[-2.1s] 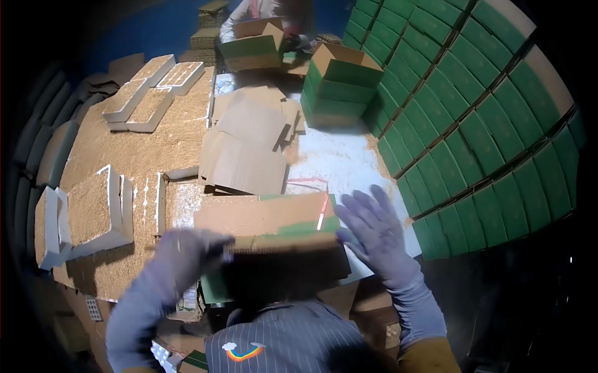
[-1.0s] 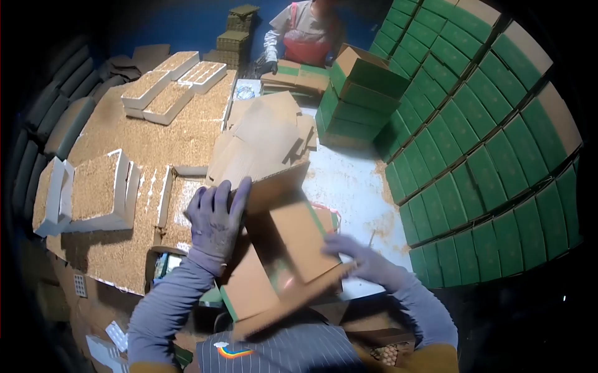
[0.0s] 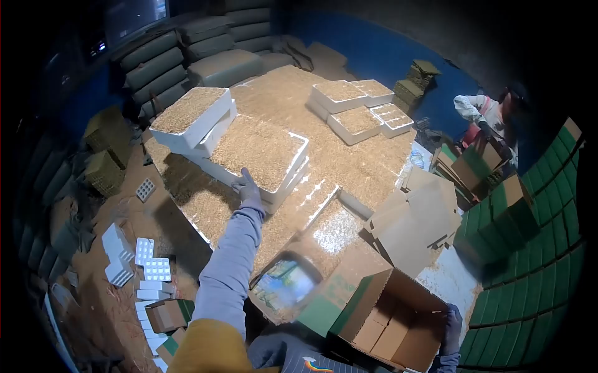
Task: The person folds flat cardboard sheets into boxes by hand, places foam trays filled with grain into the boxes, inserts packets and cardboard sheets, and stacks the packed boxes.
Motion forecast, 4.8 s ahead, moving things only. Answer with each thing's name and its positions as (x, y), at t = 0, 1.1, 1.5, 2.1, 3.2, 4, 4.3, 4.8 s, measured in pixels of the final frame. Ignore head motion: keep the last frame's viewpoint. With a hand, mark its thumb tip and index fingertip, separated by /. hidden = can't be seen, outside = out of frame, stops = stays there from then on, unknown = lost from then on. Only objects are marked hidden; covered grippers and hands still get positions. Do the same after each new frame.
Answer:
green and brown cardboard box: (392, 322) (394, 315) (374, 346) (403, 324) (400, 324) (376, 326) (373, 327) (464, 321)
green and brown cardboard box: (336, 289) (336, 289) (336, 289) (336, 289) (336, 289) (336, 289) (336, 289) (380, 317)
white foam tray of grain: (257, 154) (385, 208) (434, 305) (402, 328) (391, 324) hidden hidden hidden
cardboard sheet: (420, 214) (420, 214) (420, 214) (411, 228) (472, 289) (393, 329) (393, 329) (473, 317)
small printed packet: hidden hidden hidden (340, 299) (354, 292) hidden hidden hidden
left hand: (247, 169)/(231, 182) (334, 192)/(345, 195) (404, 292)/(402, 279) (377, 312)/(376, 289) (345, 291)/(345, 283) (347, 309)/(343, 288) (367, 308)/(363, 295) (379, 347)/(388, 322)
right hand: (451, 310)/(442, 308) (446, 303)/(440, 303) (443, 298)/(440, 294) (421, 262)/(431, 249) (468, 346)/(476, 336) (415, 341)/(411, 330) (411, 338)/(421, 325) (464, 344)/(458, 340)

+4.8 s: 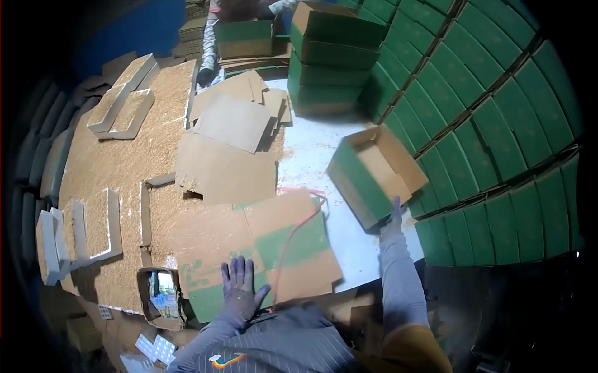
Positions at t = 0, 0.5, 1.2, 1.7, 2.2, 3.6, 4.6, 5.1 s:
green and brown cardboard box: (257, 254) (253, 247) (223, 262) (241, 264) (240, 250) (279, 244) (271, 310) (237, 261)
white foam tray of grain: (100, 224) (100, 224) (100, 224) (100, 224) (100, 224) (99, 196) (230, 254) (246, 260)
left hand: (268, 289)/(249, 261) (176, 240)/(159, 233) (151, 253)/(149, 236) (203, 247)/(191, 217) (179, 282)/(184, 266) (95, 201)/(98, 231) (156, 290)/(156, 251) (177, 288)/(163, 266)
right hand: (396, 199)/(390, 197) (329, 234)/(337, 216) (288, 271)/(287, 258) (289, 297)/(257, 285) (286, 236)/(288, 199) (294, 195)/(288, 203) (273, 193)/(265, 186) (262, 170)/(265, 147)

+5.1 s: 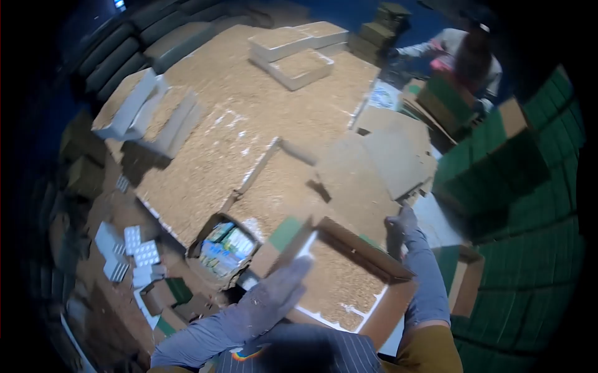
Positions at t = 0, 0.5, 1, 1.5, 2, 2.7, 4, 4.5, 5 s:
green and brown cardboard box: (461, 280) (461, 280) (461, 280) (461, 280) (461, 280) (461, 280) (461, 280) (449, 266) (440, 298)
green and brown cardboard box: (336, 284) (342, 281) (342, 281) (342, 281) (342, 281) (342, 281) (408, 331) (454, 322) (467, 278)
cardboard sheet: (360, 191) (386, 199) (461, 260) (449, 262) (446, 260) (404, 276) (414, 336) (458, 320) (468, 280)
small printed packet: (237, 244) (237, 244) (239, 244) (238, 242) (240, 242) (312, 284) hidden hidden hidden
left hand: (296, 288)/(297, 261) (245, 251)/(237, 237) (233, 241)/(231, 239) (242, 253)/(238, 244) (243, 250)/(238, 243) (275, 279)/(285, 273) (417, 263)/(422, 251) (443, 258)/(443, 244) (437, 250)/(432, 237)
right hand: (388, 218)/(402, 203) (432, 238)/(437, 233) (450, 320)/(453, 313) (443, 320)/(449, 314) (436, 322)/(441, 314) (410, 335)/(417, 330) (412, 359)/(412, 347) (439, 352)/(440, 345) (466, 313)/(463, 306)

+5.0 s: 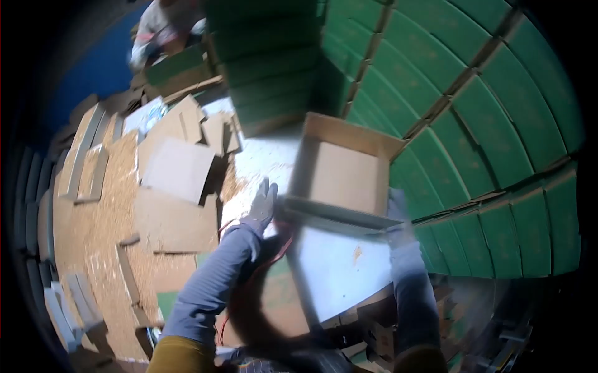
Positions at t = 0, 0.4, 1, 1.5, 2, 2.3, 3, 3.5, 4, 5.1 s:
green and brown cardboard box: (336, 224) (313, 245) stops
green and brown cardboard box: (344, 175) (326, 191) stops
green and brown cardboard box: (248, 294) (224, 298) (197, 321) (178, 333) (214, 338) (209, 337) (230, 303) (239, 287) (244, 286) (207, 321)
white foam tray of grain: hidden (126, 342) (126, 342) (126, 342) (126, 342) (126, 342) (126, 342) (135, 338) (122, 361) (220, 318)
left hand: (276, 191)/(266, 182) (216, 302)/(210, 296) (152, 367)/(136, 356) (125, 344)/(130, 329) (196, 366)/(204, 357) (150, 309)/(125, 299) (172, 315)/(163, 305) (139, 357)/(143, 358) outside (172, 344)/(151, 323)
right hand: (394, 200)/(387, 192) (291, 304)/(302, 288) (280, 303)/(279, 283) (209, 335)/(183, 324) (227, 368)/(230, 360) outside/(243, 349) (230, 270)/(231, 263) (231, 270)/(230, 264) (242, 271)/(238, 267) (190, 243)/(193, 234)

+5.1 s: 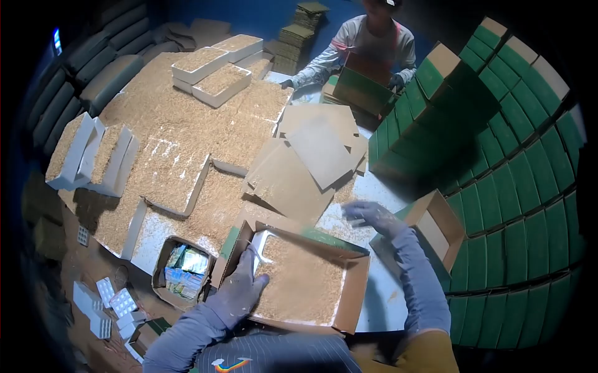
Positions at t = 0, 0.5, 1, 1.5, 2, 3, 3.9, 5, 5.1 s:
green and brown cardboard box: (391, 259) (391, 259) (391, 259) (391, 259) (391, 259) (411, 265) (395, 251) stops
green and brown cardboard box: (430, 238) (430, 238) (430, 238) (430, 238) (430, 238) (442, 238) (410, 242) stops
green and brown cardboard box: (297, 278) (293, 278) (293, 278) (293, 278) (299, 281) (475, 327) (436, 221) stops
green and brown cardboard box: (248, 228) (248, 228) (248, 228) (248, 228) (248, 228) (248, 228) (248, 228) (251, 250) (256, 244)
grayish cardboard sheet: (320, 151) (316, 154) (387, 190) (302, 270) (296, 288) (480, 321) (444, 219) stops
small carton of packets: (184, 271) (186, 272) (166, 248) stops
left hand: (265, 280)/(248, 248) (162, 273)/(149, 266) (198, 256)/(191, 247) (234, 263)/(240, 250) (242, 267)/(253, 246) (420, 235)/(413, 219) (357, 230)/(354, 210) (214, 245)/(221, 233) (220, 235)/(229, 225)
right hand: (349, 212)/(345, 208) (333, 167)/(349, 153) (415, 232)/(415, 225) (347, 313)/(340, 307) (359, 296)/(362, 274) (455, 356)/(456, 349) (395, 284)/(382, 282) (330, 268)/(336, 238) (314, 260)/(322, 231)

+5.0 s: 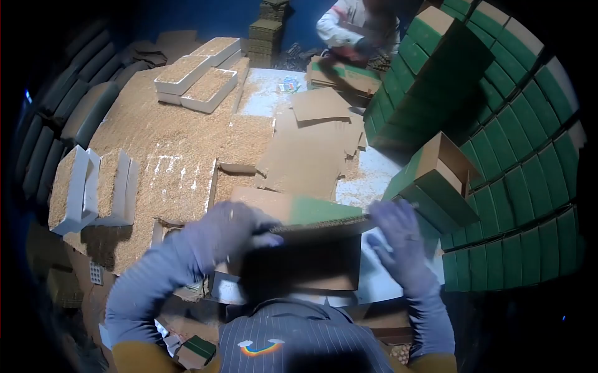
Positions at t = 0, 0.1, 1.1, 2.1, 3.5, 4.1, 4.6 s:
green and brown cardboard box: (299, 238) (301, 231) (307, 252) (320, 247) (307, 291) (305, 239) (300, 244)
white foam tray of grain: (187, 191) (187, 191) (187, 191) (193, 192) (308, 228) (302, 243) (294, 249)
cardboard sheet: (304, 163) (304, 163) (304, 163) (304, 163) (304, 163) (309, 160) (318, 144)
left hand: (268, 241)/(270, 228) (274, 229)/(275, 219) (292, 249)/(292, 205) (183, 223)/(175, 217) (268, 219)/(257, 203) (257, 244)/(249, 220) (205, 255)/(197, 250)
right hand: (377, 234)/(379, 206) (360, 232)/(363, 203) (357, 251)/(360, 222) (363, 203)/(361, 204) (359, 191)/(350, 193) (316, 174)/(326, 151) (363, 153)/(364, 148)

